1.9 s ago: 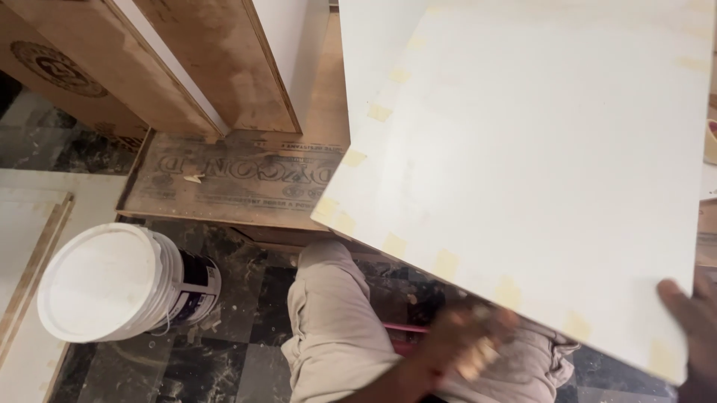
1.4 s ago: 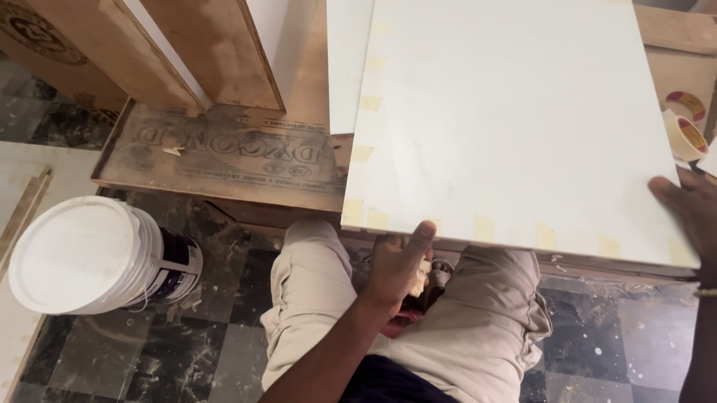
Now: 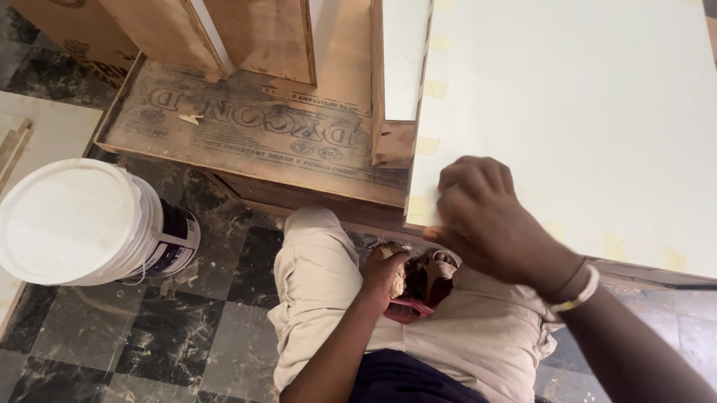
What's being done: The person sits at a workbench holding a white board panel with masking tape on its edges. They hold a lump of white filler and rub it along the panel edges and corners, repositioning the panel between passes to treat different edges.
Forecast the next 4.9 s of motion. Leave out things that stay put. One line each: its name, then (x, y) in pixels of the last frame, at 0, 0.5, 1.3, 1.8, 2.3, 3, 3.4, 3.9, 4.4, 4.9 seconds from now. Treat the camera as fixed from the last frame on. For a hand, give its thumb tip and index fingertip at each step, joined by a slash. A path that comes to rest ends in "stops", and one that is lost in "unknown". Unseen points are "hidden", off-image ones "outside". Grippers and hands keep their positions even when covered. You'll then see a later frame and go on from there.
crumpled masking tape wad: (395, 276) (394, 273) (429, 283) (436, 288) (435, 292) (401, 231) (401, 245) (399, 267) (440, 288) (417, 259)
left hand: (410, 256)/(402, 252) (409, 254)/(400, 253) (451, 250)/(461, 274) (455, 256)/(460, 276) (446, 256)/(453, 276) (422, 231)/(422, 230) (416, 241)/(404, 223) (413, 244)/(415, 241) (448, 259)/(456, 257) (493, 251)/(496, 254)
right hand: (430, 230)/(453, 207) (453, 215)/(464, 215) (438, 294)/(446, 296) (501, 260)/(543, 232) (490, 253)/(532, 220) (491, 252)/(527, 212) (488, 249)/(518, 219) (513, 240)/(530, 232) (517, 246)/(527, 248) (493, 298)/(499, 288)

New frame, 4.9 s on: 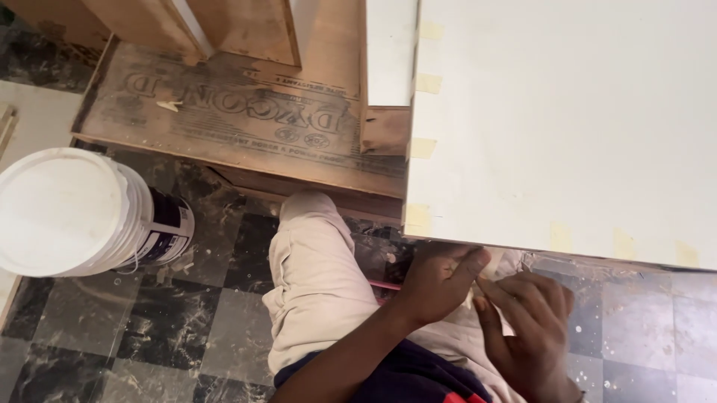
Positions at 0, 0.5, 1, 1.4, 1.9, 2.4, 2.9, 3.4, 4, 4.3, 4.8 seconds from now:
crumpled masking tape wad: (404, 252) (386, 229) (381, 231) (385, 241) (364, 241) (360, 250) (356, 225) (406, 265) (384, 271) (380, 271) (381, 287)
left hand: (478, 248)/(482, 250) (385, 233)/(385, 224) (382, 233)/(385, 219) (384, 234)/(387, 214) (354, 210)/(367, 206) (363, 205)/(383, 217) (373, 218)/(370, 222) (403, 252)/(393, 249) (391, 259)/(393, 247) (383, 256)/(388, 246) (383, 266)/(399, 243)
right hand: (479, 297)/(485, 286) (373, 266)/(417, 214) (378, 250)/(419, 217) (400, 221)/(413, 217) (368, 230)/(379, 224) (380, 318)/(369, 287) (383, 327)/(378, 304) (400, 294)/(413, 266) (354, 252)/(383, 208) (376, 245)/(389, 214) (411, 217)/(409, 206)

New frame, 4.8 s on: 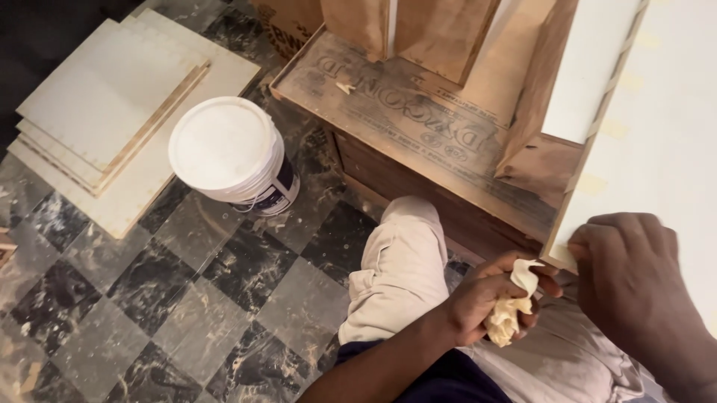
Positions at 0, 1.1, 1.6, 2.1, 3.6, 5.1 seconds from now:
crumpled masking tape wad: (510, 308) (507, 289) (470, 279) (474, 307) (641, 360) (480, 305)
left hand: (522, 289)/(544, 274) (530, 274)/(539, 281) (485, 261)/(492, 256) (485, 283)/(492, 290) (682, 356)/(666, 364) (493, 285)/(500, 288)
right hand: (579, 253)/(581, 242) (532, 296)/(538, 294) (670, 336)/outside (667, 341)/outside (675, 382)/(690, 386) (705, 324)/outside

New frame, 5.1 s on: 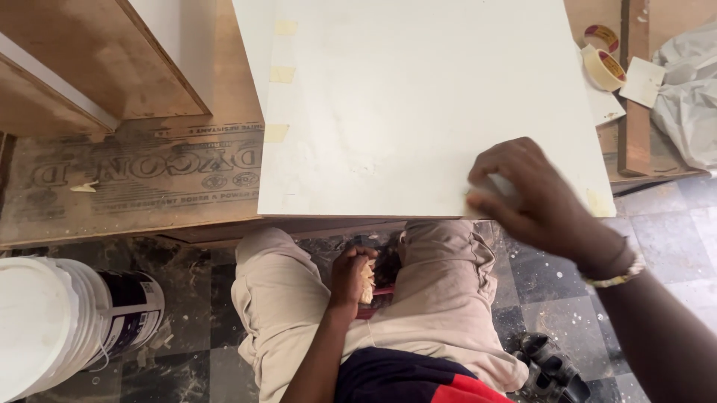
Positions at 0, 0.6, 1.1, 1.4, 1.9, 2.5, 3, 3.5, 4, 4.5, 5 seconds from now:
crumpled masking tape wad: (366, 280) (398, 287) (417, 279) (454, 275) (460, 271) (361, 265) (363, 263) (393, 265) (515, 272) (419, 264) (359, 260)
left hand: (365, 256)/(371, 254) (400, 259)/(409, 259) (416, 248)/(430, 252) (451, 225)/(473, 253) (469, 226)/(481, 248) (364, 242)/(368, 253) (365, 241)/(356, 236) (398, 239)/(381, 225) (535, 249)/(539, 252) (505, 225)/(503, 216) (367, 250)/(360, 239)
right hand: (459, 213)/(486, 195) (463, 193)/(465, 182) (490, 214)/(490, 219) (476, 209)/(480, 187) (482, 267)/(491, 256) (501, 231)/(539, 196) (523, 237)/(559, 208) (535, 201)/(545, 199) (546, 263)/(552, 268) (562, 232)/(602, 191) (582, 226)/(625, 205)

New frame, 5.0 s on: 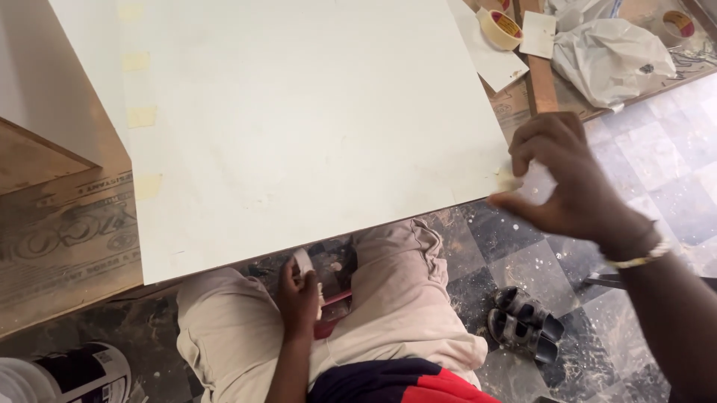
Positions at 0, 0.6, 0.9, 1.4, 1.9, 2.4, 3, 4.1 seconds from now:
crumpled masking tape wad: (310, 280) (348, 280) (473, 262) (414, 259) (372, 257) (355, 269) (405, 275) (323, 331)
left hand: (315, 268)/(306, 258) (351, 264)/(334, 241) (489, 262)/(479, 214) (470, 201)/(465, 197) (377, 248)/(375, 256) (358, 256)/(359, 269) (409, 268)/(392, 230) (288, 286)/(320, 293)
right hand: (488, 208)/(523, 177) (534, 190)/(538, 198) (530, 231)/(533, 244) (503, 218)/(533, 174) (485, 210)/(518, 180) (496, 203)/(531, 178) (499, 251)/(499, 254) (337, 339)/(333, 278)

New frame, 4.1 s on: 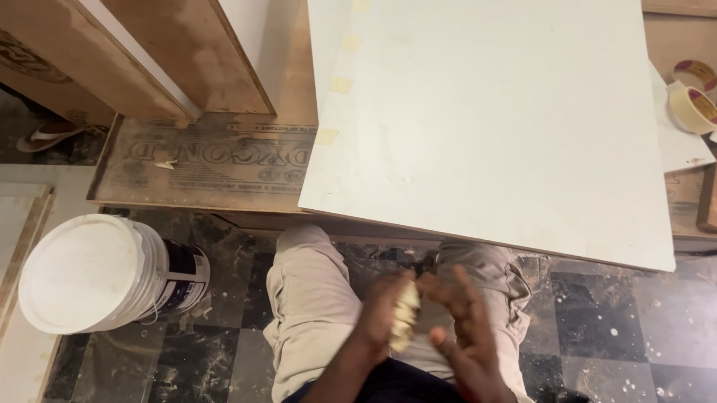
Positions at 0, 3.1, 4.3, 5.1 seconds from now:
crumpled masking tape wad: (404, 313) (278, 230) (379, 283) (357, 273)
left hand: (390, 260)/(414, 281) (274, 188)/(293, 198) (382, 251)/(389, 246) (359, 243)/(363, 235)

